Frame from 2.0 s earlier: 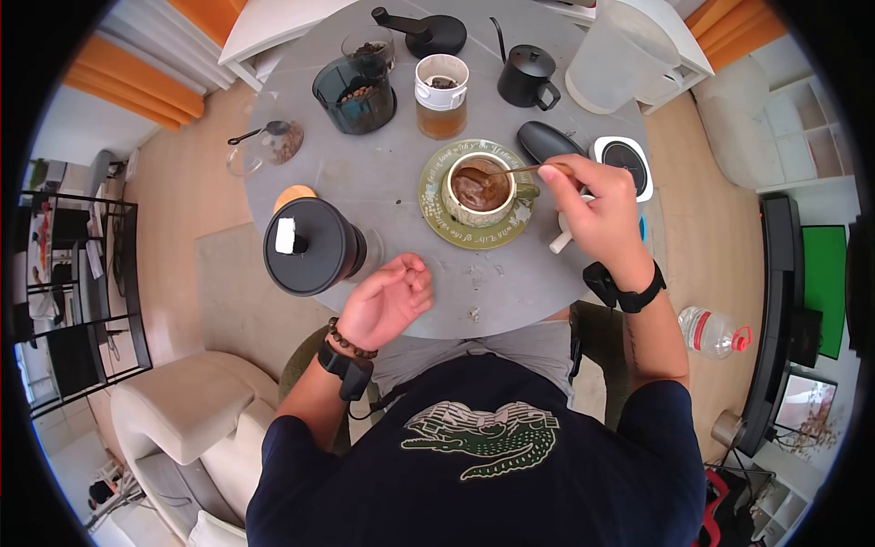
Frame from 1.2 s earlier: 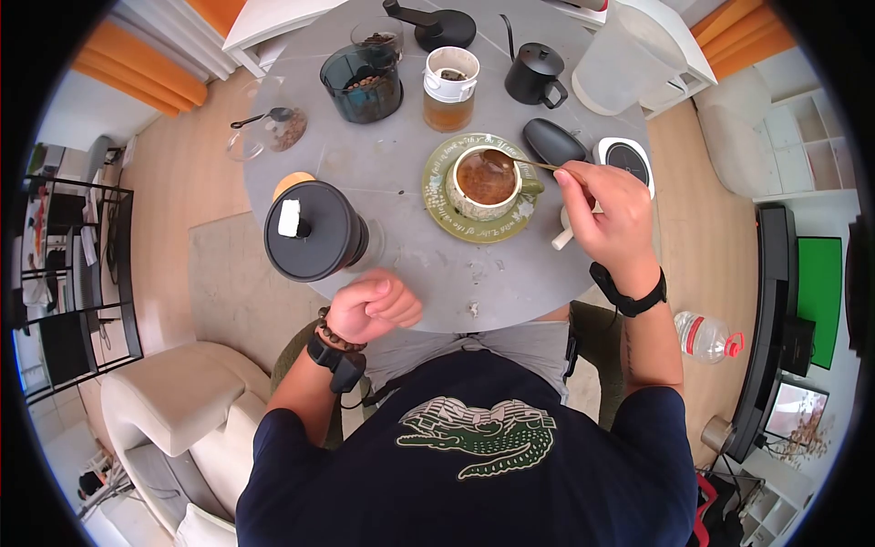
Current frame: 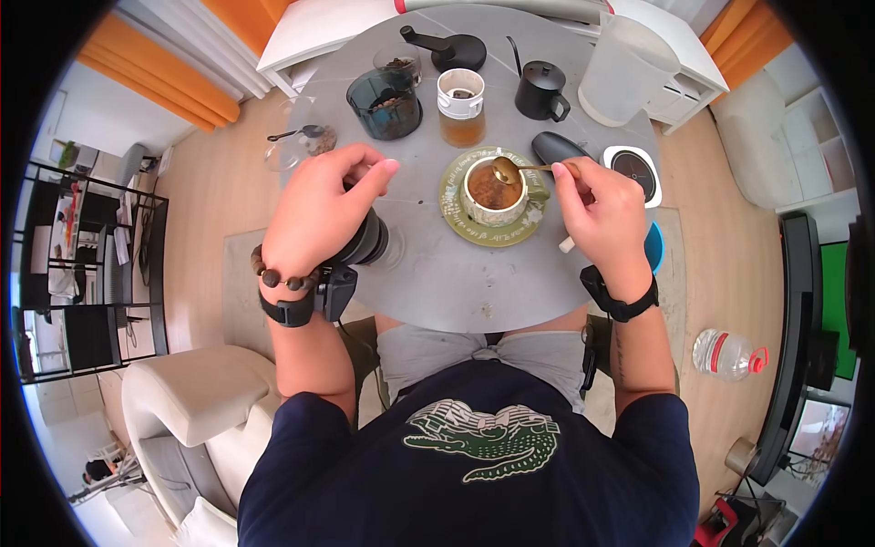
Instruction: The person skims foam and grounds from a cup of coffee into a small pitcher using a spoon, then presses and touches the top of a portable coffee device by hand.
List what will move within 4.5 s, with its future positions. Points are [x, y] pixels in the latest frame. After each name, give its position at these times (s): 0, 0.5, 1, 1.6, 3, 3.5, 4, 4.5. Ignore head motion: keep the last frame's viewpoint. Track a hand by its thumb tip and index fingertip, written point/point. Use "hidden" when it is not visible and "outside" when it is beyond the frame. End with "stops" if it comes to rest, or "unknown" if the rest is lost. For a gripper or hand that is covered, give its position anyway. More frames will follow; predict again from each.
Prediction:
gold spoon: [529, 168] [525, 171] [487, 161] stops
left hand: [390, 168]/[378, 172] [388, 172]/[376, 175] [380, 173]/[370, 178] stops
right hand: [559, 170]/[563, 175] [550, 169]/[558, 176] [545, 171]/[555, 170] [514, 83]/[486, 44] [465, 129]/[440, 53] [465, 131]/[435, 59] [464, 128]/[434, 62] [460, 130]/[432, 66]

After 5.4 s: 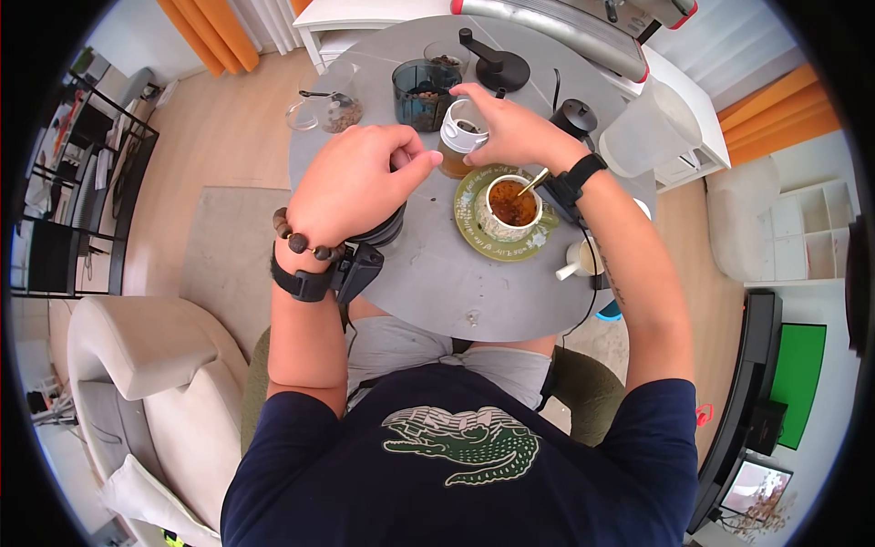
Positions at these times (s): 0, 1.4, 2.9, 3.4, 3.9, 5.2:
gold spoon: [530, 185] [530, 185] [580, 193] [578, 201] [575, 200] [556, 206]
right hand: [472, 161]/[454, 93] [472, 153]/[471, 84] [607, 212]/[609, 210] [608, 211]/[610, 215] [602, 199]/[604, 208] [583, 195]/[585, 204]

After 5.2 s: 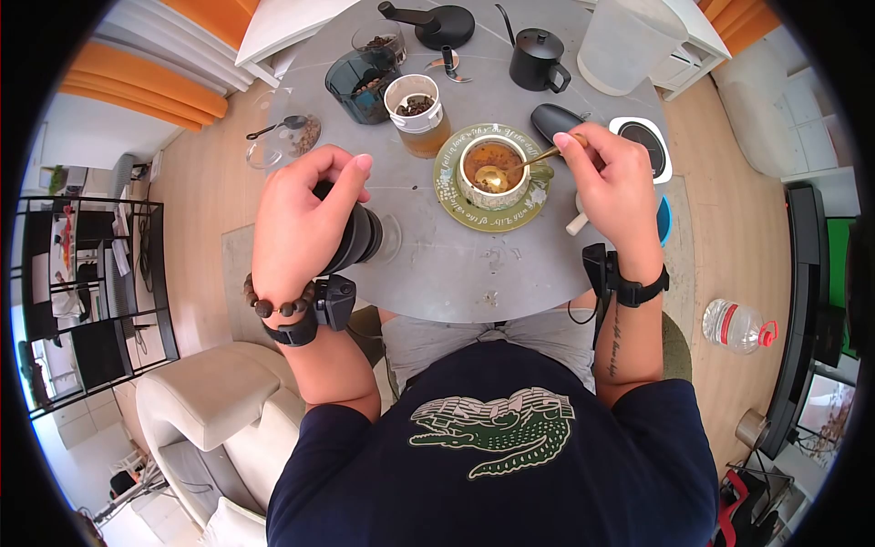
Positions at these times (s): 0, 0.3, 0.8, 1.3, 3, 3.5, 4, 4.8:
gold spoon: [529, 161] [526, 162] [525, 161] [528, 160] [524, 153] [527, 151] [533, 127] [451, 57]
right hand: [560, 137]/[568, 145] [556, 138]/[563, 145] [554, 138]/[563, 147] [553, 142]/[563, 150] [556, 117]/[565, 141] [566, 114]/[569, 139] [577, 85]/[580, 114] [485, 13]/[502, 36]

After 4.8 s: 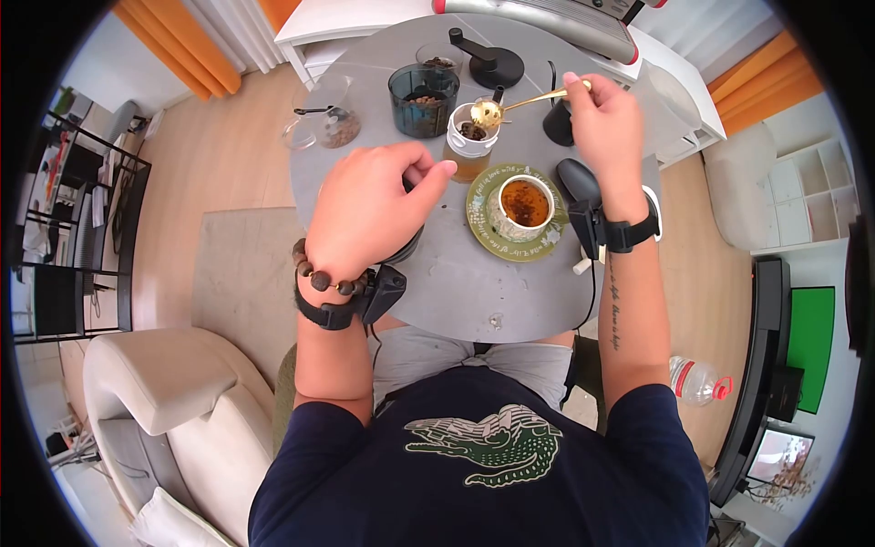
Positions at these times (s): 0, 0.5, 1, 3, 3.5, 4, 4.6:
gold spoon: [526, 101] [510, 112] [588, 173] [551, 199] stops
right hand: [568, 76]/[569, 97] [540, 109]/[542, 111] [636, 172]/[630, 177] [585, 172]/[586, 195] stops

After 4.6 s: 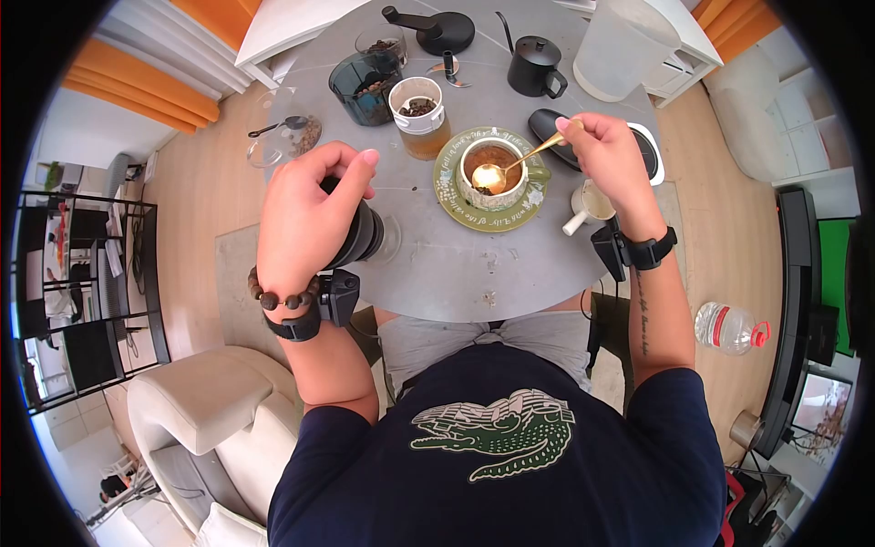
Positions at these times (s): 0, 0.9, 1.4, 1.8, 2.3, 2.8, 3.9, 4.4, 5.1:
gold spoon: [521, 159] [495, 69] [441, 74] [521, 86] [541, 146] [529, 148] [526, 160] [526, 154] [529, 120]
right hand: [558, 120]/[561, 144] [544, 31]/[546, 60] [471, 79]/[476, 77] [576, 66]/[572, 75] [584, 129]/[585, 138] [565, 129]/[570, 137] [559, 129]/[560, 151] [566, 121]/[564, 147] [568, 82]/[574, 109]

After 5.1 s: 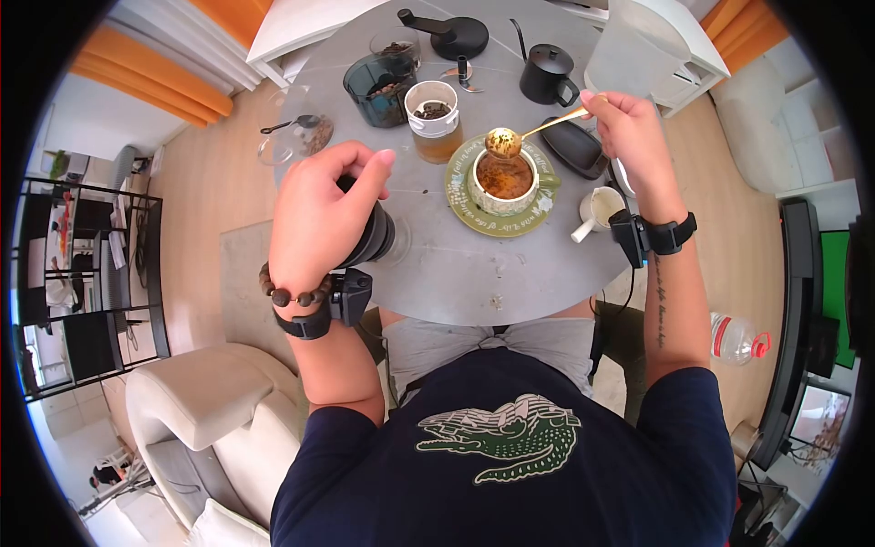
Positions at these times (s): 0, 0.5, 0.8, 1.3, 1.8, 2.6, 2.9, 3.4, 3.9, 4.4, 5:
gold spoon: [541, 127] [494, 74] [466, 64] [445, 67] [546, 111] [577, 181] [599, 178] [617, 180] [591, 186] [565, 174] [534, 166]
small white pitcher with handle: [602, 209] [602, 209] [602, 209] [602, 209] [602, 209] [602, 209] [602, 209] [596, 235] [582, 242] [524, 264] [514, 264]
left hand: [387, 157]/[377, 178] [389, 160]/[378, 173] [387, 158]/[371, 175] [388, 158]/[373, 174] [391, 158]/[378, 178] [383, 134]/[367, 132] [562, 251]/[549, 241] [597, 248]/[578, 238] [564, 268]/[539, 267] [500, 288]/[483, 285] [488, 294]/[474, 295]
right hand: [581, 91]/[586, 117] [534, 35]/[542, 60] [502, 20]/[511, 44] [475, 64]/[481, 63] [601, 90]/[593, 101] [596, 193]/[594, 187] [626, 183]/[616, 184] [643, 187]/[638, 181] [620, 192]/[615, 187] [598, 178]/[600, 177] [564, 161]/[571, 168]

